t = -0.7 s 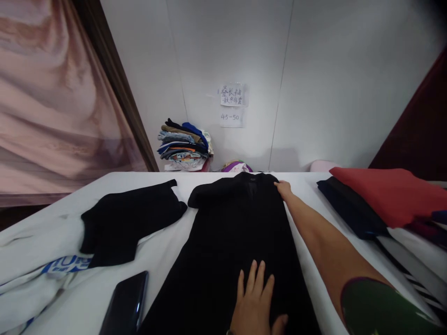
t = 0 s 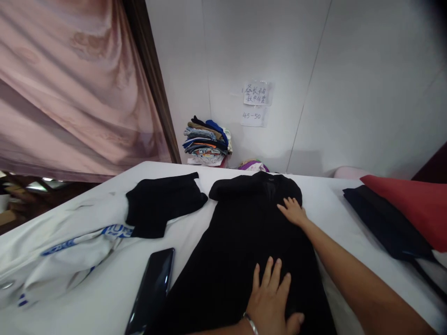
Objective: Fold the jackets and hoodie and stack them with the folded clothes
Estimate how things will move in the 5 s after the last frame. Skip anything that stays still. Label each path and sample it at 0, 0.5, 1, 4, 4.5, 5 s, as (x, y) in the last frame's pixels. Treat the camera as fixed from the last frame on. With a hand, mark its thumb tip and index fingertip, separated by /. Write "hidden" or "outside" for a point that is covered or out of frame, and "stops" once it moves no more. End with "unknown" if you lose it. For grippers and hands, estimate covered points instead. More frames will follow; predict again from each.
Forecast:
long black jacket: (251, 247) (248, 258) (253, 257) (283, 271) (282, 266) hidden
left hand: (306, 323)/(294, 275) (308, 323)/(293, 276) (244, 200)/(242, 191) (258, 183)/(263, 188) (269, 189)/(271, 194) unknown
right hand: (281, 200)/(286, 193) (272, 223)/(278, 213) (271, 235)/(274, 221) (358, 328)/(317, 295) (300, 271)/(289, 252) (284, 329)/(267, 293)

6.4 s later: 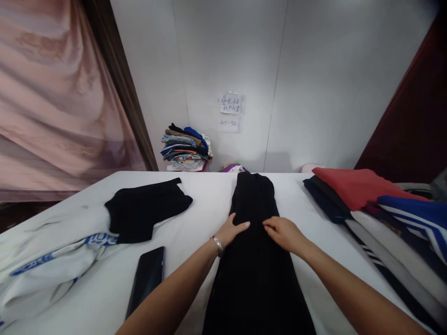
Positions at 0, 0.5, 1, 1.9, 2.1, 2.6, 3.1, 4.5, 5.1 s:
long black jacket: (255, 242) (257, 236) (256, 234) (259, 251) (261, 251) (258, 250) (255, 251) (241, 255) (243, 255)
left hand: (249, 223)/(238, 214) (251, 252)/(243, 226) (254, 263)/(250, 232) (250, 273)/(248, 254) (239, 263)/(245, 267) (232, 277)/(219, 260) (236, 279)/(231, 258) (204, 234)/(213, 218) (220, 245)/(219, 229)
right hand: (266, 228)/(260, 227) (231, 178)/(234, 168) (245, 191)/(248, 188) (254, 254)/(248, 233) (251, 273)/(244, 252) (266, 267)/(257, 252) (276, 210)/(278, 209) (330, 268)/(322, 260) (297, 222)/(299, 213)

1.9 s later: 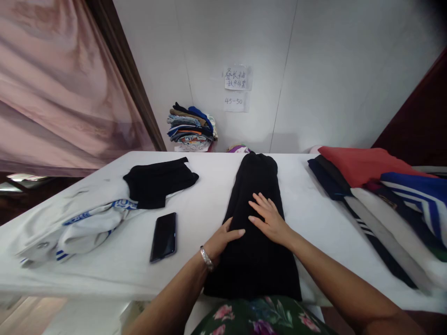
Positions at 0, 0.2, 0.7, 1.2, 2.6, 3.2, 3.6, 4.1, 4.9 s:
long black jacket: (255, 216) (257, 217) (255, 217) (253, 219) (241, 222) (243, 223) (258, 223) (255, 225) (253, 223)
left hand: (245, 230)/(246, 218) (237, 224)/(242, 229) (232, 236)/(221, 224) (234, 237)/(231, 222) (208, 204)/(217, 192) (222, 213)/(222, 201) (226, 214)/(224, 202) (206, 223)/(200, 213) (187, 228)/(197, 216)
right hand: (250, 218)/(247, 203) (248, 233)/(243, 219) (261, 229)/(254, 218) (275, 186)/(278, 186) (317, 231)/(312, 226) (295, 197)/(298, 190) (277, 200)/(275, 192) (280, 204)/(275, 200) (281, 215)/(267, 204)

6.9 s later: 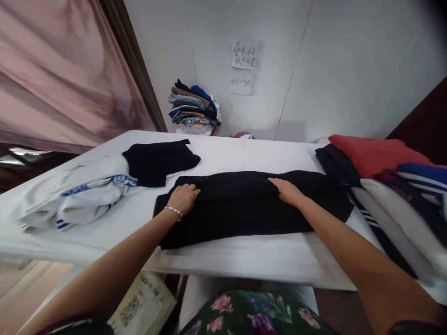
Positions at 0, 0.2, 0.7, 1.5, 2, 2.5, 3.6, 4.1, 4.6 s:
long black jacket: (250, 205) (251, 203) (248, 202) (253, 206) (258, 208) (256, 209) (241, 205) (243, 208) (257, 209)
left hand: (193, 196)/(201, 194) (191, 200)/(200, 188) (184, 213)/(172, 206) (181, 221)/(171, 216) (180, 209)/(174, 199) (183, 209)/(178, 196) (195, 216)/(205, 213) (206, 214)/(202, 199) (209, 216)/(205, 200)
right hand: (278, 190)/(266, 178) (277, 194)/(270, 180) (299, 205)/(299, 197) (298, 208)/(296, 201) (278, 204)/(279, 194) (278, 204)/(277, 195) (303, 182)/(307, 172) (297, 184)/(303, 177) (240, 201)/(239, 188)

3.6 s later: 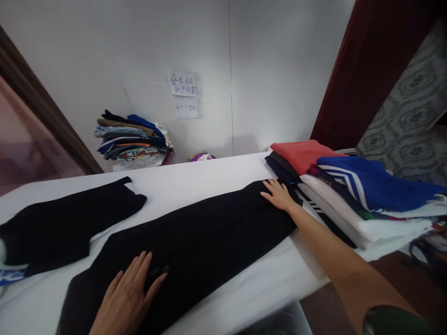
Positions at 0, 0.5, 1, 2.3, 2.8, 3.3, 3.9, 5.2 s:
long black jacket: (206, 242) (209, 244) (223, 241) (219, 241) (210, 246) (208, 236) stops
left hand: (143, 286)/(161, 273) (160, 275)/(153, 255) (163, 278)/(156, 256) (103, 261)/(84, 262) (132, 238)/(114, 225) (139, 215)/(128, 210) (180, 251)/(180, 235) (159, 266)/(181, 243)
right hand: (261, 194)/(263, 182) (257, 197)/(261, 188) (201, 239)/(200, 221) (235, 223)/(232, 209) (282, 189)/(287, 187) (301, 204)/(302, 200) (301, 220)/(299, 209) (275, 233)/(263, 217)

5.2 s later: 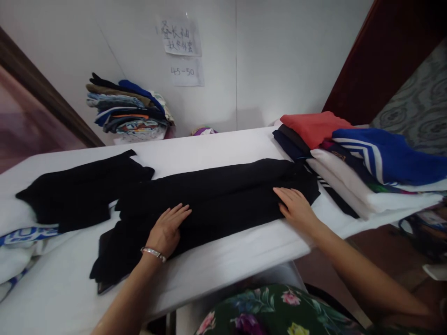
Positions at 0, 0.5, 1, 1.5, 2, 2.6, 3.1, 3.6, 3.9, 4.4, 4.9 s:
long black jacket: (217, 205) (221, 205) (220, 206) (223, 206) (220, 207) (219, 209) (219, 210) (214, 206) (216, 202) (222, 205) (239, 201)
left hand: (173, 229)/(191, 211) (181, 224)/(189, 209) (177, 188)/(178, 182) (180, 181)/(175, 171) (177, 181)/(170, 188) (177, 181)/(167, 181) (176, 183)/(169, 183) (193, 188)/(192, 178) (192, 187)/(191, 177) (194, 187)/(193, 177) (196, 187)/(193, 177)
right hand: (281, 204)/(270, 189) (276, 200)/(265, 186) (261, 171)/(261, 165) (268, 176)/(270, 174) (269, 174)/(269, 174) (270, 171)/(275, 168) (269, 171)/(275, 171) (246, 180)/(244, 170) (255, 175)/(254, 164) (270, 174)/(272, 164) (218, 201)/(217, 184)

